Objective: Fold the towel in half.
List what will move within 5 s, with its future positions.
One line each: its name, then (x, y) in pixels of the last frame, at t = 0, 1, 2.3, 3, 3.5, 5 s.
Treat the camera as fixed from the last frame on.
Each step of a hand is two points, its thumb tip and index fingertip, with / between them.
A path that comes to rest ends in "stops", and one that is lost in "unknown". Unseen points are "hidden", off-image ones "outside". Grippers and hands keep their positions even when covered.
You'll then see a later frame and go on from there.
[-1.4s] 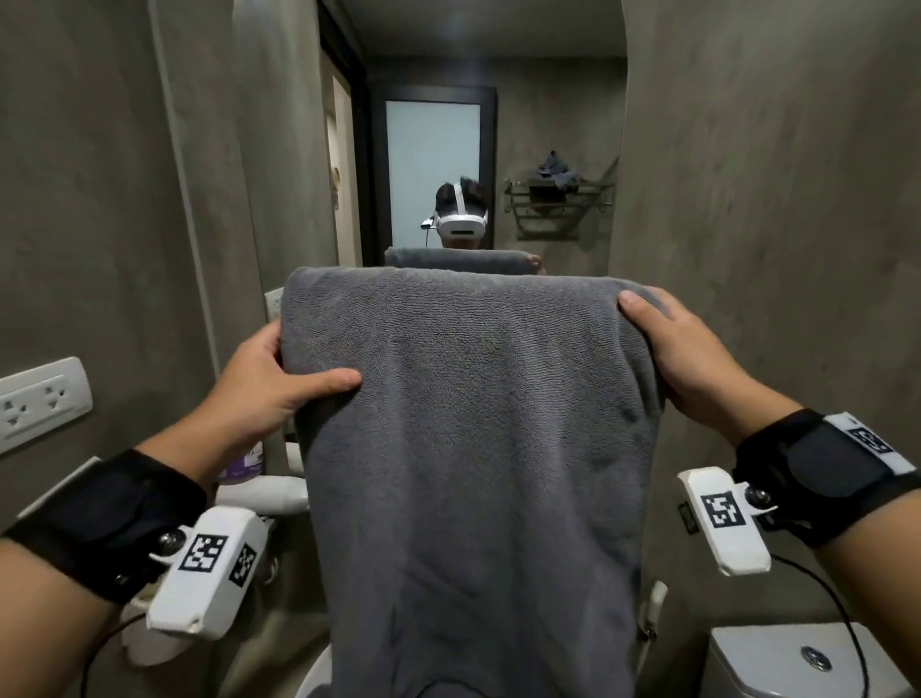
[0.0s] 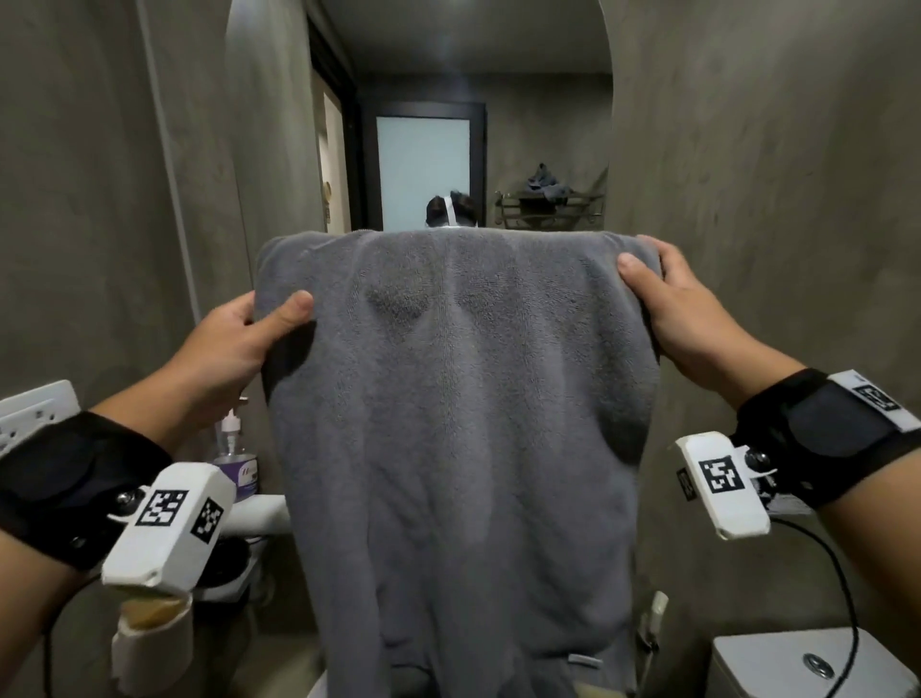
gray bath towel: (458, 425) (449, 456) (460, 469) (459, 464) (448, 443) (460, 465)
left hand: (301, 293)/(313, 299) (294, 395)/(279, 365) (302, 431)/(295, 397) (294, 381)/(308, 388) (329, 411)/(305, 384) (324, 446)/(318, 426)
right hand: (621, 257)/(629, 242) (604, 407)/(591, 374) (625, 442)/(593, 352) (611, 382)/(600, 389) (596, 364)/(582, 383) (596, 460)/(599, 395)

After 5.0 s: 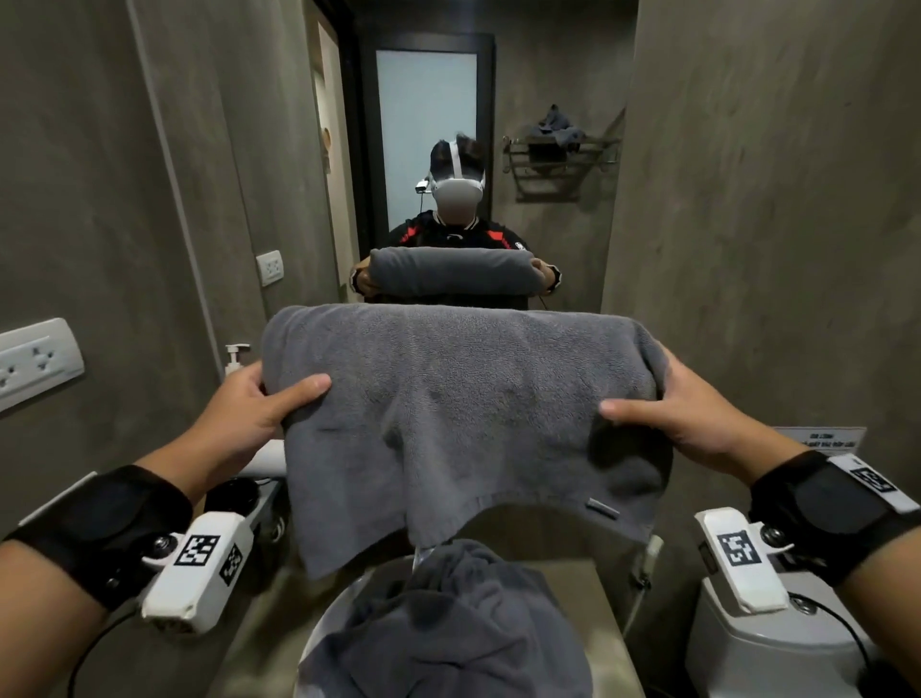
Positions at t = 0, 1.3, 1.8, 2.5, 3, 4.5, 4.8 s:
gray bath towel: (463, 406) (462, 402) (448, 417) (435, 512) (457, 532) outside outside
left hand: (325, 385)/(319, 366) (322, 387)/(326, 369) (331, 385)/(332, 369) (417, 451)/(406, 434) (430, 480)/(452, 449) outside outside
right hand: (603, 402)/(608, 338) (618, 383)/(595, 391) (598, 419)/(575, 445) (523, 653)/(546, 609) (487, 594)/(475, 514) outside/(258, 670) (217, 697)/(257, 664)

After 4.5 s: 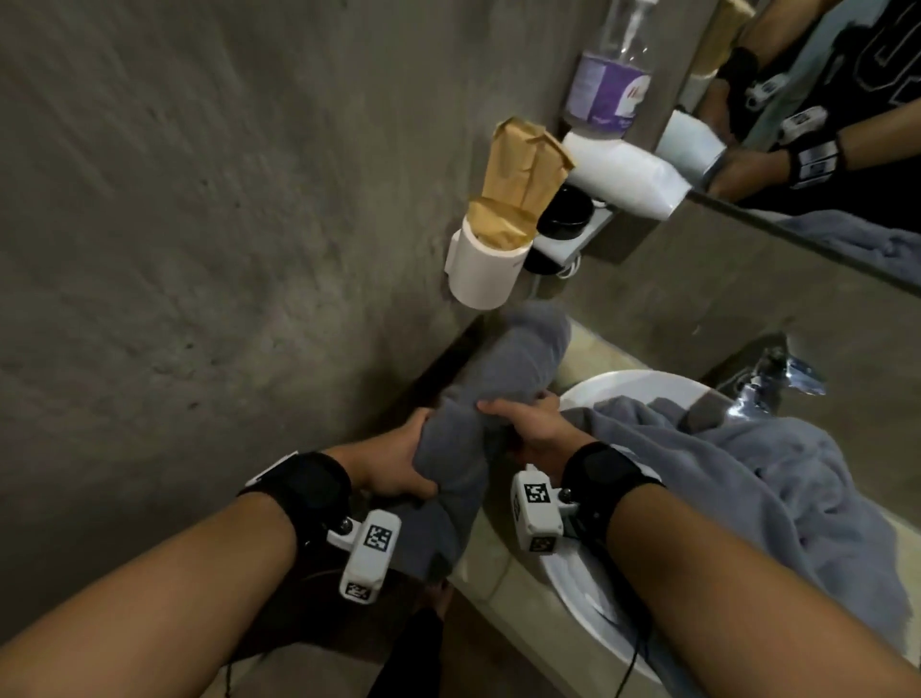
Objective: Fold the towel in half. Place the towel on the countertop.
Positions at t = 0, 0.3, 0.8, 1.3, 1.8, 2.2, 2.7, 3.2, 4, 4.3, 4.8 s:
gray bath towel: (472, 425) (467, 391) (453, 395) (468, 410) stops
gray bath towel: (763, 504) (763, 504) (763, 504) (763, 504) (671, 502) (713, 508) (719, 535) (723, 553) (770, 562) (772, 551) (735, 527)
left hand: (432, 494)/(435, 414) (429, 453)/(432, 384) (400, 501)/(424, 458) (459, 489)/(470, 454) (657, 571)/(658, 482) (732, 505)/(710, 476) (880, 481)/(915, 445) outside outside outside (699, 523)/(682, 508)
right hand: (475, 402)/(514, 394) (476, 389)/(511, 383) (458, 423)/(455, 390) (534, 441)/(548, 394) (770, 551)/(772, 548) outside (889, 633)/outside outside outside outside outside

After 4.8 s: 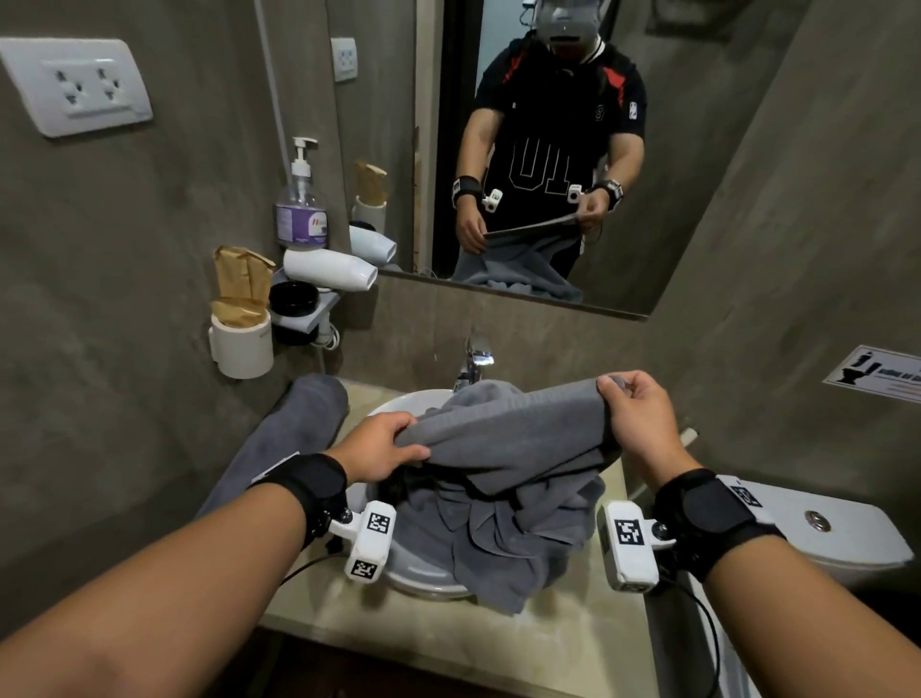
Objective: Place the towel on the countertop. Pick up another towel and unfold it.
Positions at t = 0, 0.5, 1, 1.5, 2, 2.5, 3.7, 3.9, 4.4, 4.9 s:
gray bath towel: (504, 475) (500, 433) (506, 460) (507, 475) (487, 477) (497, 469) (540, 184) (558, 23) outside outside
left hand: (427, 451)/(416, 447) (505, 280)/(502, 286) (478, 419)/(480, 402) (412, 435)/(419, 441) (496, 356)/(501, 361) (461, 424)/(458, 417) outside outside unknown
right hand: (605, 375)/(601, 383) (584, 293)/(601, 266) (553, 318)/(556, 335) (590, 354)/(599, 374) (497, 398)/(503, 357) (531, 351)/(533, 355) outside unknown

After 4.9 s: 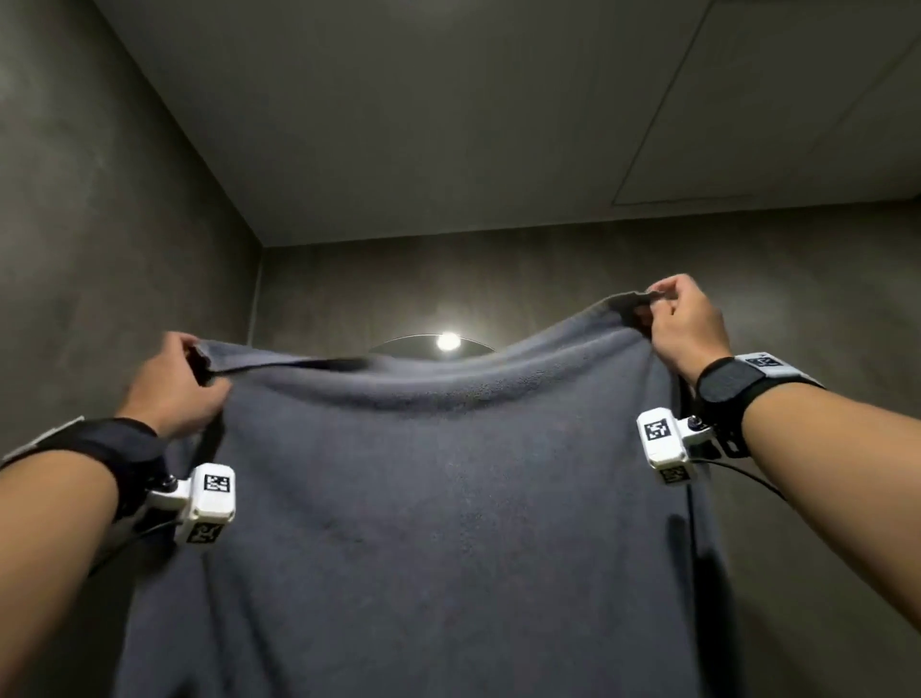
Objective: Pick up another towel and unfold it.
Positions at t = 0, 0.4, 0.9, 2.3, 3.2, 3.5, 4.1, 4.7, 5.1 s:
gray bath towel: (439, 525) (452, 619) outside outside outside outside (435, 491) (464, 497) (466, 654)
left hand: (225, 383)/(196, 353) (268, 388)/(237, 408) outside outside (328, 615)/(323, 593) (333, 549)/(342, 554) (283, 284)/(290, 295) (306, 295)/(315, 308) (306, 441)/(317, 459)
right hand: (658, 303)/(646, 296) (628, 370)/(621, 366) outside outside (595, 580)/(595, 597) (594, 514)/(598, 525) (545, 266)/(539, 272) (559, 271)/(557, 279) (569, 411)/(571, 421)

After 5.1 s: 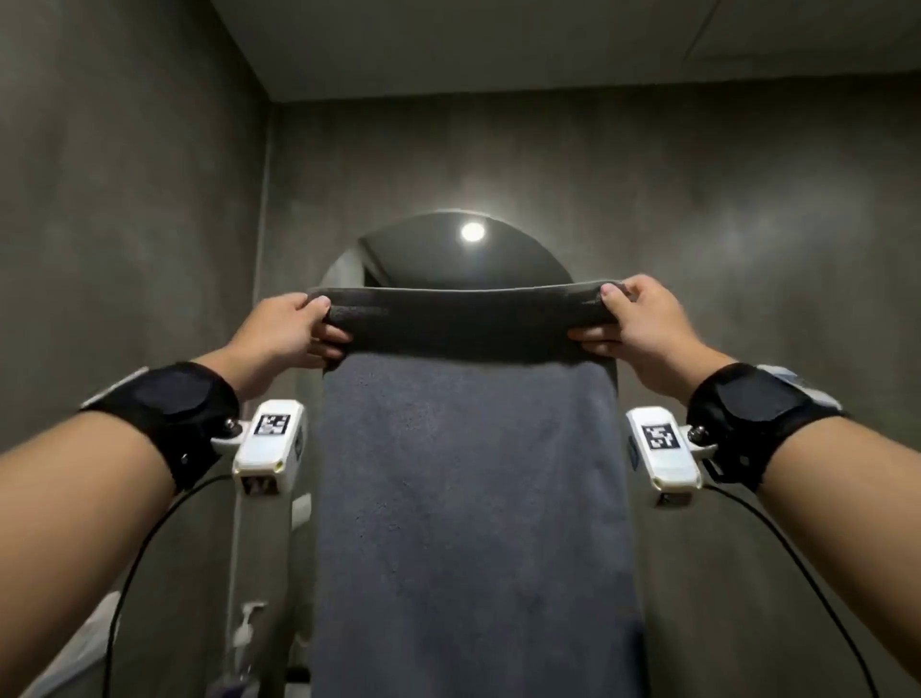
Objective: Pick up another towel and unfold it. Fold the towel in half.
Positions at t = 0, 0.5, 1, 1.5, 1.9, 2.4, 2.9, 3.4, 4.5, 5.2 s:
gray bath towel: (475, 504) outside outside outside outside outside outside outside outside outside
left hand: (321, 302)/(334, 320) outside outside outside outside outside outside outside outside outside
right hand: (603, 288)/(604, 298) outside outside outside outside outside outside outside outside outside

